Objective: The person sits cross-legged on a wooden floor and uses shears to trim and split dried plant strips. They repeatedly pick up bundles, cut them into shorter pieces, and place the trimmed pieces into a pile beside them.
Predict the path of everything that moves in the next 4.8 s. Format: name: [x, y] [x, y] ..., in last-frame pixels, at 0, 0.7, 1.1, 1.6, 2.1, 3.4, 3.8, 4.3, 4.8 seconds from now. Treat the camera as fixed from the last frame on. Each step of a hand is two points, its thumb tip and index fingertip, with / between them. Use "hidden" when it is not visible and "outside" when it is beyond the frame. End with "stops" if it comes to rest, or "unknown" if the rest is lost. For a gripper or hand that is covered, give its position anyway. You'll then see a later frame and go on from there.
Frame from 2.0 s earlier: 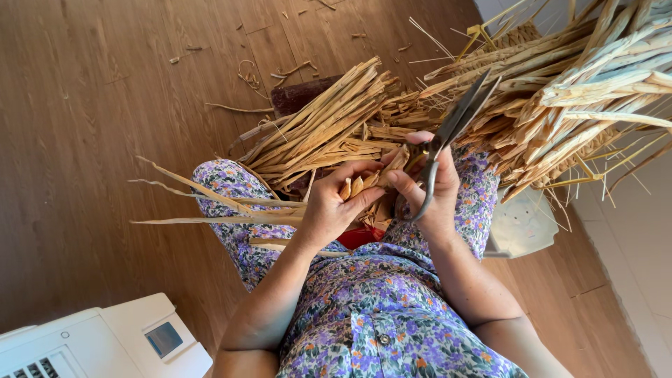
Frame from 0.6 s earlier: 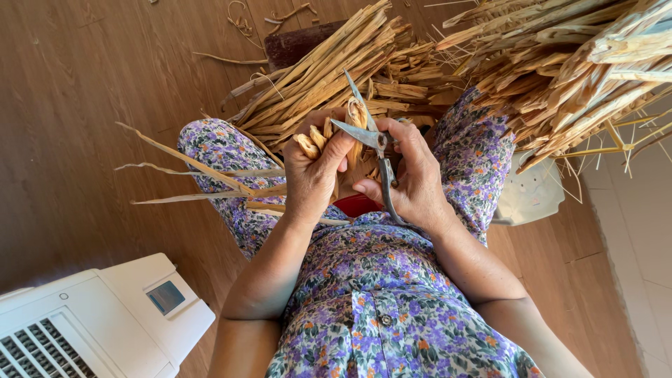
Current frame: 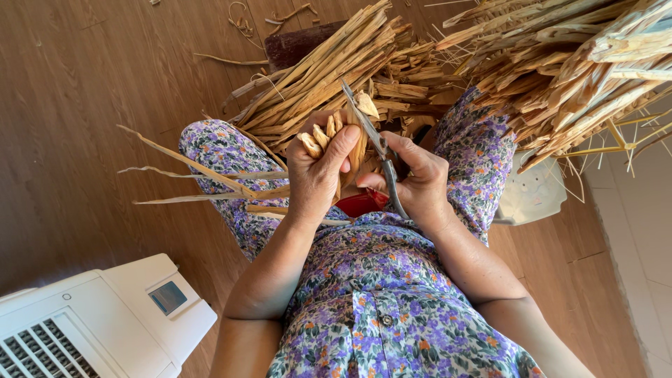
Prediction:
metal shears: [380, 147] [393, 143] [381, 146] [394, 140] [412, 119] [474, 52] [489, 7] [387, 89] [439, 61]
small bundle of dried plant strips: [318, 155] [179, 162] [273, 121] [291, 119] [311, 113] [343, 114] [348, 76] [312, 89] [332, 93]
left hand: [352, 128]/[353, 121] [167, 140]/[166, 130] [338, 84]/[329, 78] [352, 93]/[342, 79] [366, 90]/[356, 75] [392, 97]/[383, 91] [394, 57]/[388, 56] [342, 63]/[340, 62] [371, 76]/[368, 73]
right hand: [360, 182]/[382, 134] [371, 158]/[380, 142] [363, 153]/[368, 146] [375, 142]/[379, 135] [389, 135]/[398, 117] [404, 89]/[435, 36] [416, 61]/outside [355, 141]/[392, 69] [386, 104]/[415, 48]

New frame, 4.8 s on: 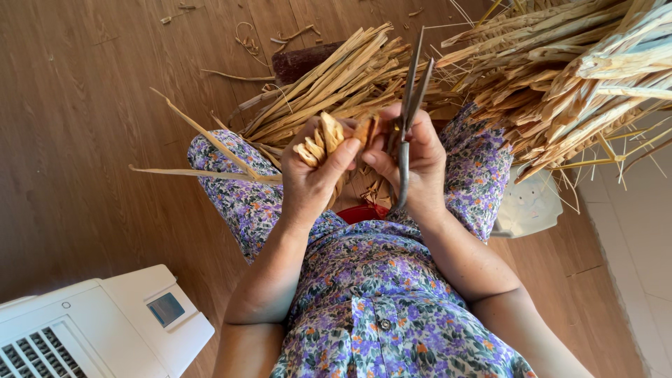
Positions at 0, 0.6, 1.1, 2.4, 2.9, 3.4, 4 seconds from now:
metal shears: [405, 128] [417, 115] [381, 146] [430, 130] [420, 110] [418, 99] [415, 84]
small bundle of dried plant strips: [323, 150] [339, 157] [321, 150] [274, 122] outside [317, 86] outside
left hand: [352, 142]/[351, 138] [376, 153]/[358, 134] [352, 144]/[347, 128] [269, 97]/[281, 91] outside/[277, 7] [372, 72]/[375, 60] outside
right hand: [365, 157]/[387, 118] [375, 148]/[387, 115] [352, 190]/[374, 126] [400, 150]/[410, 133] [401, 119]/[405, 116] [398, 106]/[405, 96] [391, 86]/[401, 75]

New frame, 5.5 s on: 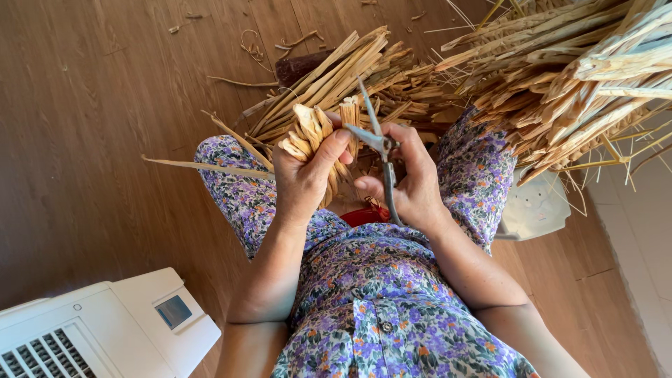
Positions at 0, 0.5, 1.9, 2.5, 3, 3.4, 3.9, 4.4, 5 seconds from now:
metal shears: [384, 145] [373, 160] [437, 125] [371, 163] [361, 160] [368, 155] [351, 164] [339, 157] [362, 115]
small bundle of dried plant strips: [313, 142] [312, 152] [337, 162] [312, 157] [316, 157] [319, 154] [328, 189] [325, 183] [358, 163]
left hand: [341, 136]/[341, 126] [339, 145]/[340, 134] [367, 158]/[358, 156] [339, 150]/[333, 144] [343, 151]/[340, 143] [345, 146]/[341, 142] [428, 234]/[436, 236] [414, 272]/[416, 271] [427, 317]/[430, 315]
right hand: [353, 185]/[382, 127] [348, 188]/[370, 143] [385, 146]/[405, 116] [341, 187]/[366, 141] [333, 189]/[359, 144] [347, 178]/[360, 151] [368, 190]/[353, 190] [332, 195]/[311, 190] [355, 168]/[335, 119]

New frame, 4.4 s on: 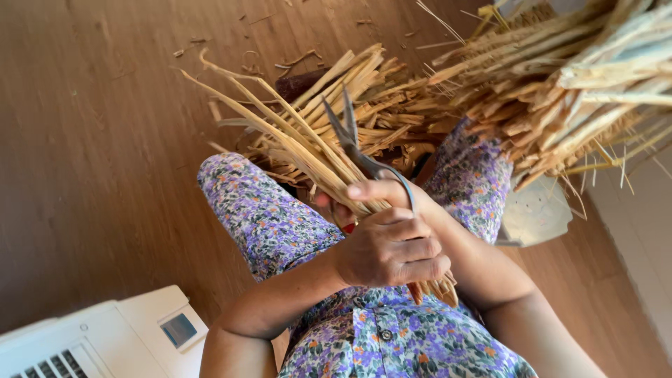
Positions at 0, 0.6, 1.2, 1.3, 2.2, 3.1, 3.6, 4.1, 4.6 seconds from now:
metal shears: [355, 152] [377, 109] [389, 111] [391, 111] [309, 188] [375, 163] [402, 162] [378, 174] [362, 174]
small bundle of dried plant strips: [341, 178] [375, 157] [361, 166] [361, 162] [291, 172] [269, 193] [284, 189] [281, 187] [293, 186]
left hand: [436, 264]/[438, 264] [451, 311]/[455, 309] [373, 313]/[372, 283] [318, 330]/[340, 272] [283, 103]/[300, 83] [286, 181]/[288, 184] [303, 179]/[301, 180] [301, 167]/[296, 169] [315, 170]/[305, 143]
right hand: [349, 190]/[326, 188] [373, 160]/[349, 116] [358, 131]/[360, 114] [358, 128]/[359, 111] [296, 213]/[304, 171] [362, 202]/[379, 152] [388, 202]/[395, 155] [364, 208]/[378, 168] [356, 213]/[368, 167]

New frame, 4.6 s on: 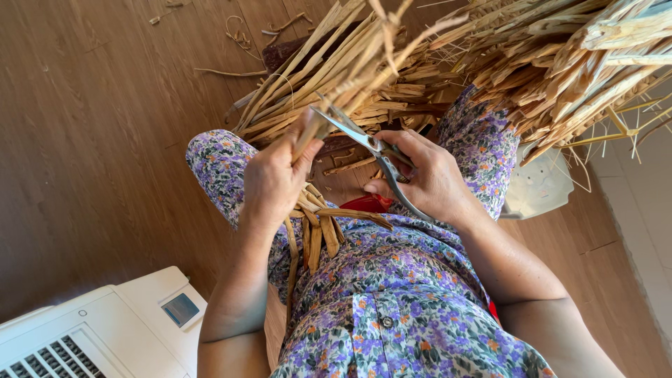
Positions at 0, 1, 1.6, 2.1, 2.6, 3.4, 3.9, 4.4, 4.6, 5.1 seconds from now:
metal shears: [374, 146] [405, 132] [431, 116] [425, 128] [428, 129] [394, 144] [403, 136] [385, 137] [398, 134] [334, 152]
small bundle of dried plant strips: [296, 163] [300, 167] [284, 168] [283, 169] [291, 173] [283, 175] [276, 169] [281, 173] [277, 169] [308, 122]
left hand: [320, 143]/[307, 113] [320, 152]/[316, 129] [295, 153]/[298, 168] [307, 159]/[303, 146] [310, 168]/[305, 149] [293, 160]/[310, 161] [282, 154]/[301, 151] [287, 160]/[307, 154] [285, 153]/[305, 149] [287, 74]/[315, 76]
right hand: [368, 191]/[381, 138] [388, 163]/[402, 132] [413, 142]/[416, 115] [405, 160]/[417, 127] [409, 153]/[416, 131] [378, 169]/[384, 145] [386, 162]/[392, 142] [375, 166]/[376, 143] [379, 159]/[383, 142] [313, 196]/[317, 133]

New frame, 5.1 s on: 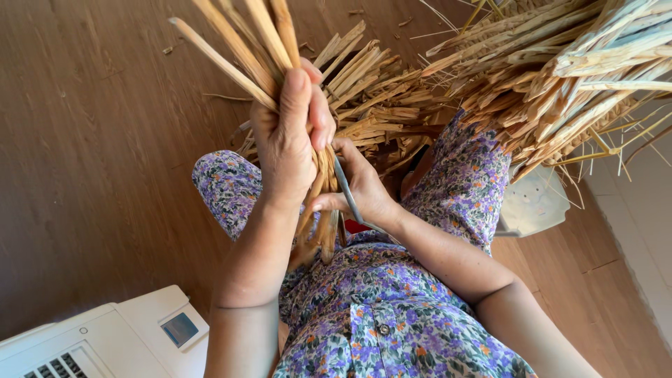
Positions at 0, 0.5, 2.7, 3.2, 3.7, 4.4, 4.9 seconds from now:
metal shears: [335, 163] [345, 152] hidden hidden hidden [425, 127] [404, 139]
small bundle of dried plant strips: [310, 131] [323, 115] [542, 165] hidden hidden hidden hidden
left hand: [290, 82]/[317, 85] [328, 107]/[323, 78] [528, 132]/[532, 112] unknown
right hand: [314, 205]/[319, 144] [311, 181]/[318, 137] unknown

